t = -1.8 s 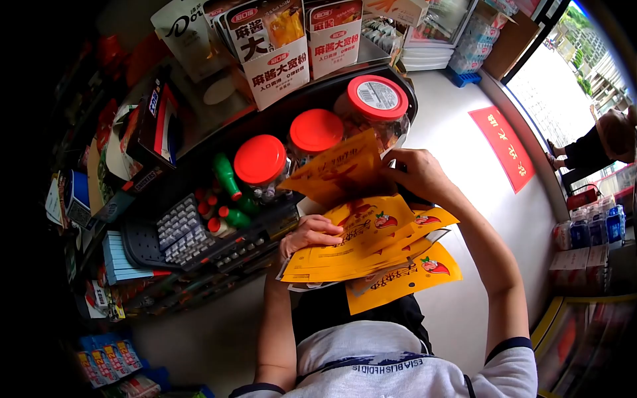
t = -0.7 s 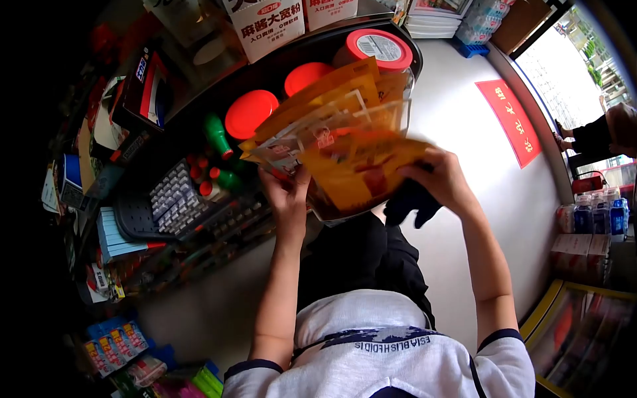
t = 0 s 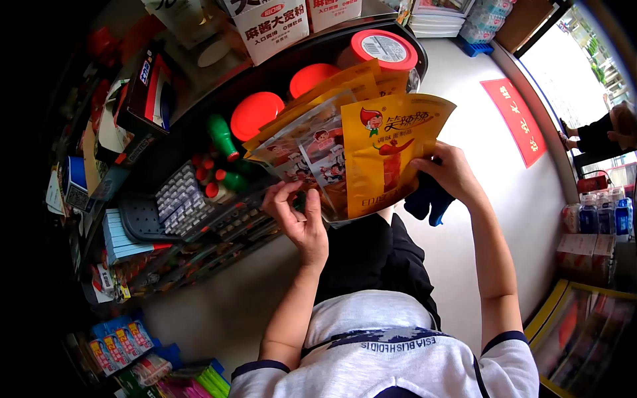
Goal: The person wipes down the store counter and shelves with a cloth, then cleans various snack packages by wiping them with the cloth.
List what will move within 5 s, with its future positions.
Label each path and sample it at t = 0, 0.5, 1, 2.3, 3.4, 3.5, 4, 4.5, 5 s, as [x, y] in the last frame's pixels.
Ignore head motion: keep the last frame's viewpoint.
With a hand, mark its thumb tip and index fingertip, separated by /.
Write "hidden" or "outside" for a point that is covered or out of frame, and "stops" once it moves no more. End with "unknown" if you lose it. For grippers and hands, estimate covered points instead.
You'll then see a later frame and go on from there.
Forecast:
light blue display box of yellow snack pouches: [346, 149] [347, 149] [345, 151] [370, 163] [441, 209] [454, 213] [464, 207] [428, 161] [400, 162]
blue cloth: [429, 199] [430, 200] [428, 201] [446, 252] [460, 304] [463, 311] [489, 324] [573, 243] [524, 219]
left hand: [315, 193]/[293, 184] [290, 195]/[285, 188] [305, 197]/[294, 187] [340, 257]/[338, 209] [383, 280]/[385, 230] [395, 285]/[390, 235] [389, 258]/[393, 221] [360, 242]/[384, 201] [343, 217]/[367, 191]
right hand: [414, 162]/[414, 156] [413, 167]/[416, 165] [411, 166]/[415, 166] [448, 219]/[444, 189] [483, 272]/[476, 242] [486, 280]/[476, 247] [505, 304]/[506, 259] [599, 248]/[592, 211] [515, 248]/[524, 204]

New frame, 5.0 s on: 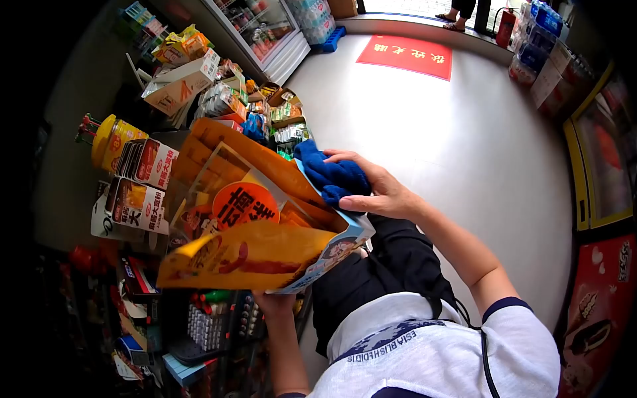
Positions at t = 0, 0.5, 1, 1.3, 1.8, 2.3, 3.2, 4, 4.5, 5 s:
light blue display box of yellow snack pouches: [264, 219] [244, 195] [230, 142] [231, 143] [266, 144] [305, 146] [366, 113] [413, 119] [442, 130] [433, 132]
blue cloth: [331, 176] [345, 190] [303, 175] [280, 247] [387, 173] [416, 196] hidden [326, 221] [322, 162] [345, 175]
left hand: [253, 277]/[263, 251] [250, 269]/[248, 240] [260, 229]/[263, 198] [250, 231]/[265, 207] [274, 237]/[268, 203] [279, 238]/[279, 195] [336, 221]/[341, 195] [327, 213]/[325, 195] [279, 150]/[282, 144] [327, 170]/[342, 156]
right hand: [340, 206]/[328, 165] [350, 206]/[345, 170] [319, 223]/[300, 196] [314, 264]/[292, 263] [379, 138]/[366, 139] [404, 139]/[367, 154] [457, 160]/[386, 141] [465, 161]/[428, 141] [496, 174]/[465, 159] [496, 169]/[459, 145]

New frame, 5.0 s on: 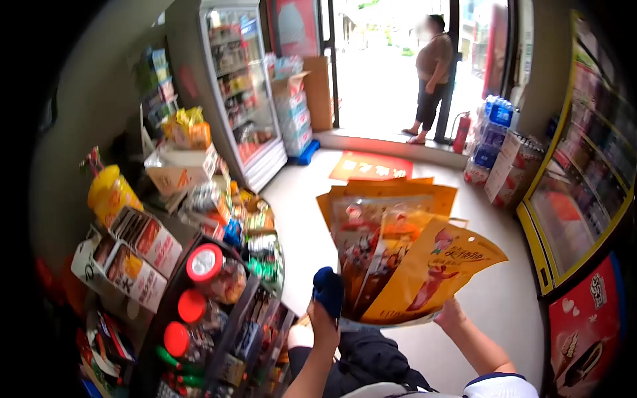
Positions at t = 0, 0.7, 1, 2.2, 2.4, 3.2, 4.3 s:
light blue display box of yellow snack pouches: [398, 257] [416, 227] [396, 201] [183, 173] [174, 192] [156, 224] [153, 220]
blue cloth: [327, 291] [347, 293] [328, 224] [206, 188] [205, 197] [200, 203] [187, 202]
left hand: [314, 286]/[324, 275] [333, 291]/[343, 287] [318, 227]/[321, 222] [185, 180]/[193, 196] [213, 194]/[193, 195] [193, 201]/[192, 209] [170, 207]/[174, 207]
right hand: [447, 277]/[418, 263] [453, 256]/[442, 250] [432, 209]/[416, 212] [210, 135]/[202, 158] [204, 146]/[195, 166] [199, 160]/[187, 165] [190, 196]/[186, 197]

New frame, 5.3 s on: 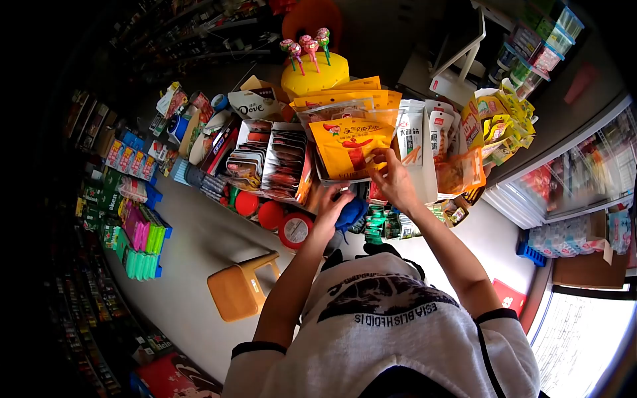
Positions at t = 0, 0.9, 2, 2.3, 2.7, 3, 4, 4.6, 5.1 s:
blue cloth: [349, 213] [336, 229] [419, 115] [410, 146] [406, 185] [406, 156] [452, 209] [417, 219] [417, 214]
white snack packets with orange stick picture: [409, 134] [409, 134] [409, 134] [409, 134] [409, 134] [409, 134] [409, 134] [406, 120] [400, 109]
left hand: [351, 195]/[349, 186] [335, 211]/[335, 204] [413, 212]/[413, 201] [411, 205]/[410, 204] [409, 208]/[410, 204] [409, 205]/[406, 205] [411, 182]/[412, 175] [414, 144]/[410, 123] [413, 145]/[407, 117]
right hand: [371, 171]/[377, 156] [364, 160]/[371, 159] [417, 130]/[429, 109] [405, 164]/[403, 147] [407, 193]/[411, 183] [412, 160]/[407, 149] [460, 213]/[457, 196] [414, 223]/[425, 185] [416, 220]/[429, 183]

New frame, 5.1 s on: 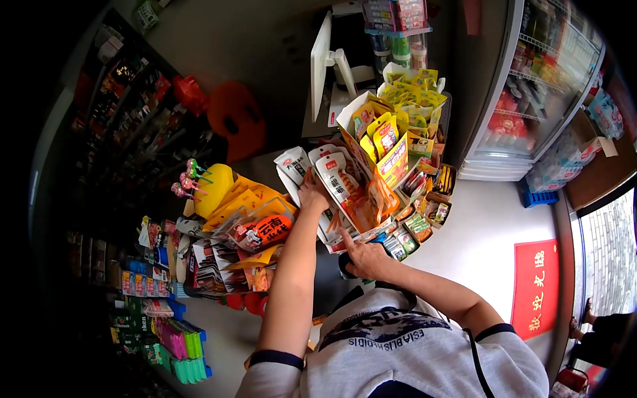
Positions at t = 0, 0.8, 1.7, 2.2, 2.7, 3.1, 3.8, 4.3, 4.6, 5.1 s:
blue cloth: [347, 264] [348, 263] [346, 261] [347, 261] [359, 267] [386, 261] [320, 180] [380, 229] [363, 261] [336, 200]
white and red snack packet: [339, 179] [339, 179] [339, 179] [339, 179] [339, 179] [342, 173] [294, 165] [332, 202] [334, 207] [361, 253]
white snack packets with orange stick picture: [297, 172] [310, 191] [320, 221] [313, 211] [305, 195] stops
left hand: [331, 194]/[315, 170] [294, 161]/[294, 159] [309, 188]/[311, 188] [301, 177]/[303, 176] [370, 208]/[368, 199] [336, 178]/[321, 154] [281, 167]/[287, 167] [291, 216]/[337, 171] [304, 218]/[350, 180] [337, 236]/[355, 210]
right hand: [349, 269]/[346, 229] [349, 267]/[347, 229] [348, 265]/[346, 229] [348, 265]/[345, 229] [365, 272]/[358, 244] [396, 264]/[390, 245] [333, 207]/[312, 175] [376, 260]/[380, 225] [363, 283]/[361, 260] [347, 216]/[336, 185]

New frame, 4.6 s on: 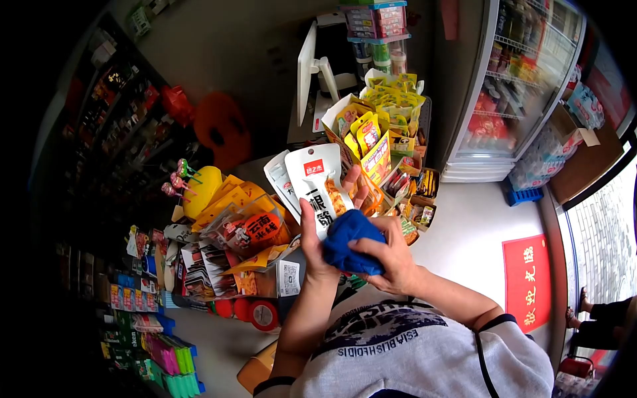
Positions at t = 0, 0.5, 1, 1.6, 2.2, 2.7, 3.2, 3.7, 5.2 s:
blue cloth: [352, 244] [325, 182] [328, 190] [397, 227] [358, 234] [353, 194] [343, 227] [376, 243] [398, 274]
white and red snack packet: [321, 194] [349, 242] [347, 237] [325, 199] [342, 191] [349, 167] [324, 185] [358, 203] [376, 242]
white and red snack packet: hidden [312, 155] [312, 155] [312, 155] [312, 155] [312, 155] [312, 155] [312, 155] [340, 213]
left hand: [294, 200]/[337, 166] [326, 221]/[342, 198] [317, 207]/[345, 187] [298, 189]/[324, 173] [318, 200]/[357, 179] [331, 220]/[344, 195] [313, 227]/[331, 204] [360, 244]/[360, 224] [344, 188]/[343, 177]
right hand: [354, 268]/[350, 240] [335, 198]/[324, 165] [347, 206]/[334, 175] [392, 235]/[391, 211] [360, 253]/[358, 221] [362, 203]/[356, 172] [345, 243]/[344, 214] [359, 240]/[362, 219] [372, 262]/[364, 238]

